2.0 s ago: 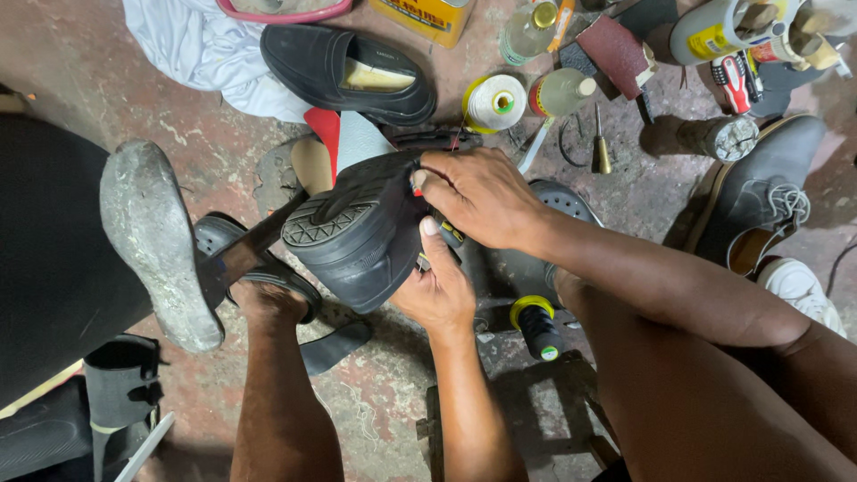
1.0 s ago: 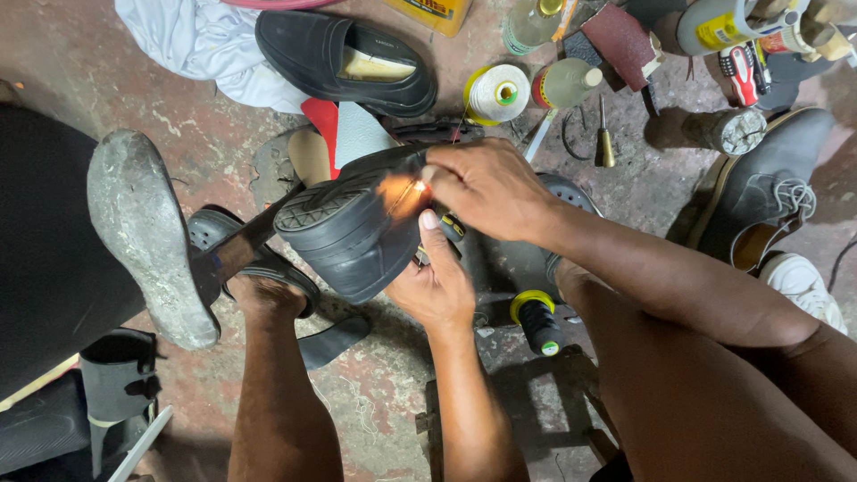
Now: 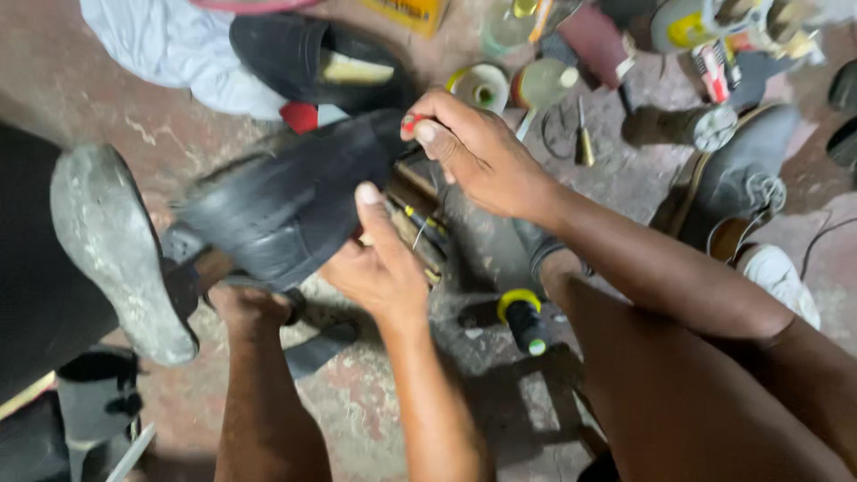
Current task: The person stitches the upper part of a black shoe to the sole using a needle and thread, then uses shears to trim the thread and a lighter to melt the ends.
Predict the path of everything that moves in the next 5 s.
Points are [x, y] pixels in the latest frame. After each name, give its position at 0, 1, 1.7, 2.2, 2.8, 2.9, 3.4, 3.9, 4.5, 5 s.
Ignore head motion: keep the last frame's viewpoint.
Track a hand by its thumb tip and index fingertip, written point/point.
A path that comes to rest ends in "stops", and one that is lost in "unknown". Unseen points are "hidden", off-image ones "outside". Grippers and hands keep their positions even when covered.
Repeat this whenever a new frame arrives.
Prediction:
black leather loafer: [288, 198] outside outside outside [367, 28] [383, 36] [384, 37] [326, 47] [308, 91] [321, 97]
red lighter: [412, 125] outside outside outside outside outside [602, 40] outside [477, 23] [454, 44]
left hand: [366, 195]/[360, 184] [448, 12]/[431, 1] [441, 13]/[422, 9] [440, 16]/[421, 10] [381, 72]/[363, 39] [374, 81]/[356, 45] [419, 93]/[362, 66] [400, 115]/[345, 82] [423, 112]/[403, 80] [438, 118]/[418, 92]
right hand: [426, 139]/[418, 142] outside outside outside [570, 14]/outside [572, 58]/[574, 19] [531, 141]/[569, 84] [598, 40]/[593, 4] [447, 33]/[476, 49] [463, 35]/[476, 41]

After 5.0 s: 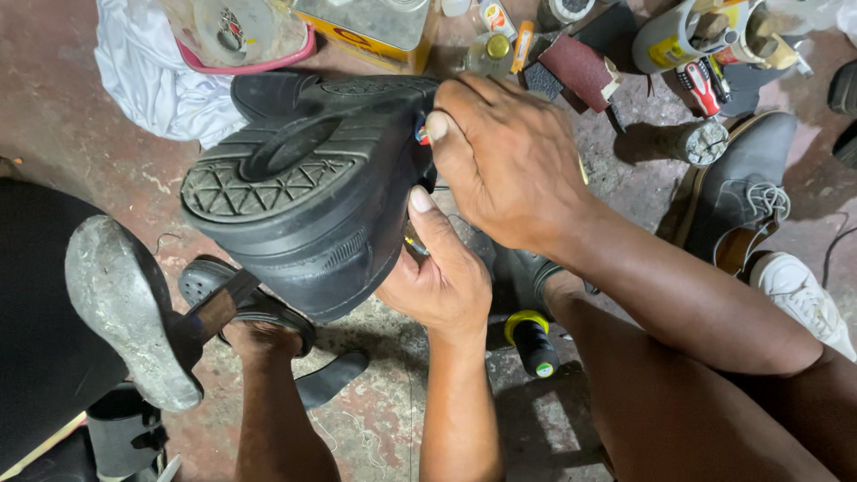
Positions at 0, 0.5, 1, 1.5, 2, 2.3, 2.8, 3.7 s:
black leather loafer: [311, 187] [280, 171] [433, 203] [531, 267] [506, 286] [496, 258] [477, 279] [489, 273]
red lighter: [423, 135] [519, 106] [604, 236] stops
left hand: [417, 194]/[398, 171] [385, 212]/[359, 194] [444, 260]/[426, 262] [469, 288]/[470, 279] [388, 293]/[409, 281] [411, 258]/[432, 231] [399, 250]/[412, 245] [441, 280]/[499, 277]
right hand: [433, 122]/[448, 119] [526, 145]/[531, 135] [602, 245]/[613, 215] [614, 236]/[566, 217] [601, 325]/[564, 256] [586, 292]/[558, 250] [555, 282]/[539, 266] [471, 267]/[499, 263]

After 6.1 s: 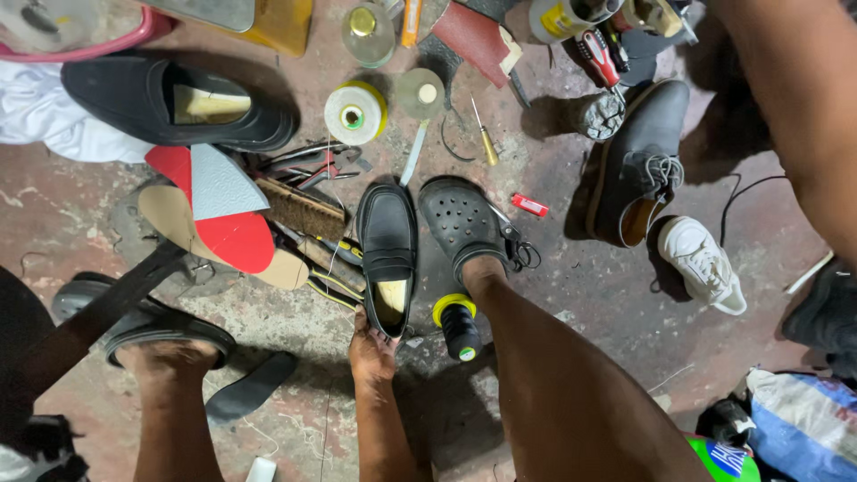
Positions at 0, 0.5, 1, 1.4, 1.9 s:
left hand: [357, 311]/[374, 302] [359, 306]/[374, 297] [357, 319]/[368, 315] [413, 344]/[413, 349] [431, 315]/[443, 334]
right hand: outside [699, 225]/[681, 238] [605, 349]/[594, 351] [563, 342]/[551, 330] [618, 334]/[604, 313]

